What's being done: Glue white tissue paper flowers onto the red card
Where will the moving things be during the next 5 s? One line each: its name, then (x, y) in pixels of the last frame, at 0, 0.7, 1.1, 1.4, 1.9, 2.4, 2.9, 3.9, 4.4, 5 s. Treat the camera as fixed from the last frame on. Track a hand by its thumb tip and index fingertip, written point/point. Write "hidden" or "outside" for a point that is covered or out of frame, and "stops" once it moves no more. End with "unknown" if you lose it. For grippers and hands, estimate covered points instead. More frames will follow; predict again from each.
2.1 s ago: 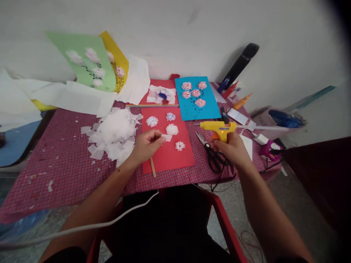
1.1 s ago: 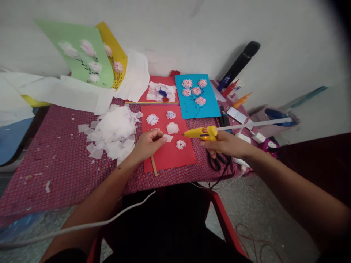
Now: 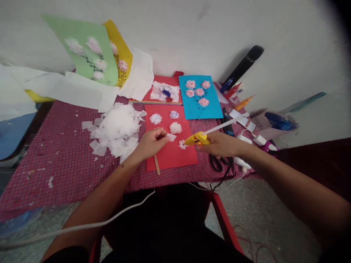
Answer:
right hand: (197, 150)/(194, 149) (196, 150)/(193, 147) (197, 149)/(196, 149) (197, 150)/(196, 148) (198, 149)/(195, 146) (198, 150)/(196, 148) (200, 148)/(203, 149) (197, 148)/(199, 148) stops

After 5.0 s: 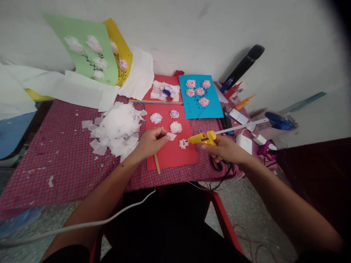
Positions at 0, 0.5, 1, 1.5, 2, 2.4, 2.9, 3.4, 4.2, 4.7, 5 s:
yellow hot glue gun: (204, 137) (213, 134) (211, 128) (210, 131) (216, 134) stops
flat wooden stick: (157, 164) (157, 164) (157, 164) (157, 164) (157, 164) (156, 164) (197, 167) (201, 169) (214, 152) (197, 129) (192, 128)
small white tissue square: (171, 136) (171, 136) (171, 136) (172, 136) (169, 132) (146, 137) (161, 152) (173, 159) (185, 150) (187, 142) (187, 143)
left hand: (169, 137)/(167, 140) (169, 137)/(167, 140) (170, 137)/(167, 140) (170, 137)/(167, 140) (165, 132)/(163, 134) (145, 139)/(142, 141) (161, 154)/(155, 153) (175, 160)/(172, 157) (187, 153)/(186, 152) (185, 140)/(184, 140) (183, 141)/(184, 140)
right hand: (201, 147)/(199, 145) (210, 143)/(211, 142) (208, 136)/(211, 136) (208, 134)/(214, 140) (187, 149)/(182, 149) (155, 161)/(157, 161) (194, 163)/(195, 162) (195, 166)/(197, 164) (210, 146)/(211, 146) (193, 127)/(193, 127) (187, 127)/(187, 132)

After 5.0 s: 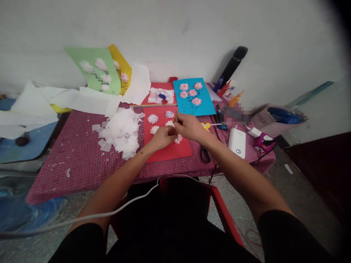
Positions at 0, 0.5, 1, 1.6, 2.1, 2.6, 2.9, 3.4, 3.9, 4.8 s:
flat wooden stick: (177, 121) (179, 121) (179, 121) (179, 123) (179, 124) (180, 127) (180, 128) (200, 132) (195, 145) (197, 149)
left hand: (176, 136)/(177, 136) (175, 137)/(177, 137) (176, 137)/(179, 135) (174, 137)/(178, 134) (173, 137)/(177, 135) (173, 138)/(177, 136) (172, 138)/(177, 135) (168, 140)/(171, 138) (172, 144)/(174, 143) (177, 145)/(181, 141)
right hand: (176, 122)/(177, 127) (179, 124)/(179, 127) (179, 125)/(179, 128) (179, 125)/(179, 128) (178, 128)/(179, 130) (177, 129)/(180, 132) (177, 130)/(180, 132) (195, 134)/(195, 134) (193, 148)/(191, 145) (192, 151)/(190, 148)

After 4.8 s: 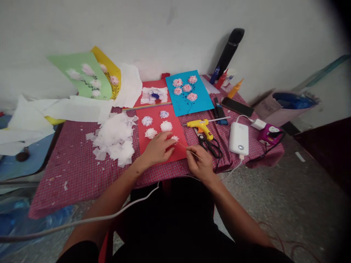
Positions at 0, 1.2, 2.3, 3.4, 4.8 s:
flat wooden stick: (191, 152) (191, 149) (190, 154) (194, 156) (169, 159)
left hand: (173, 147)/(177, 143) (172, 147)/(175, 142) (140, 165)/(145, 162) (140, 168)/(143, 165) (141, 168)/(144, 165)
right hand: (188, 153)/(185, 151) (190, 151)/(187, 149) (189, 156)/(186, 154) (190, 153)/(188, 153) (171, 163)/(165, 159)

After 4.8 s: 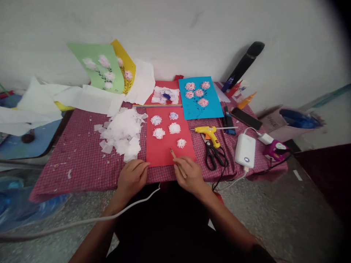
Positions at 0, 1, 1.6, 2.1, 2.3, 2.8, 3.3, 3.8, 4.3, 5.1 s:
yellow hot glue gun: (208, 132) (208, 132) (207, 129) (226, 136) (225, 141) (208, 148) (204, 147) (202, 145) stops
flat wooden stick: (177, 161) (166, 164) stops
left hand: (146, 166)/(150, 164) (164, 162)/(168, 158) (187, 145)/(189, 143) (186, 147)/(189, 143) (186, 148)/(188, 145) (184, 146)/(186, 145) stops
right hand: (177, 166)/(172, 161) (208, 145)/(209, 140) (211, 136)/(212, 136) (224, 145)/(223, 140) (216, 150)/(218, 152) (204, 157)/(205, 157) (200, 155)/(204, 160) (199, 153)/(202, 157) stops

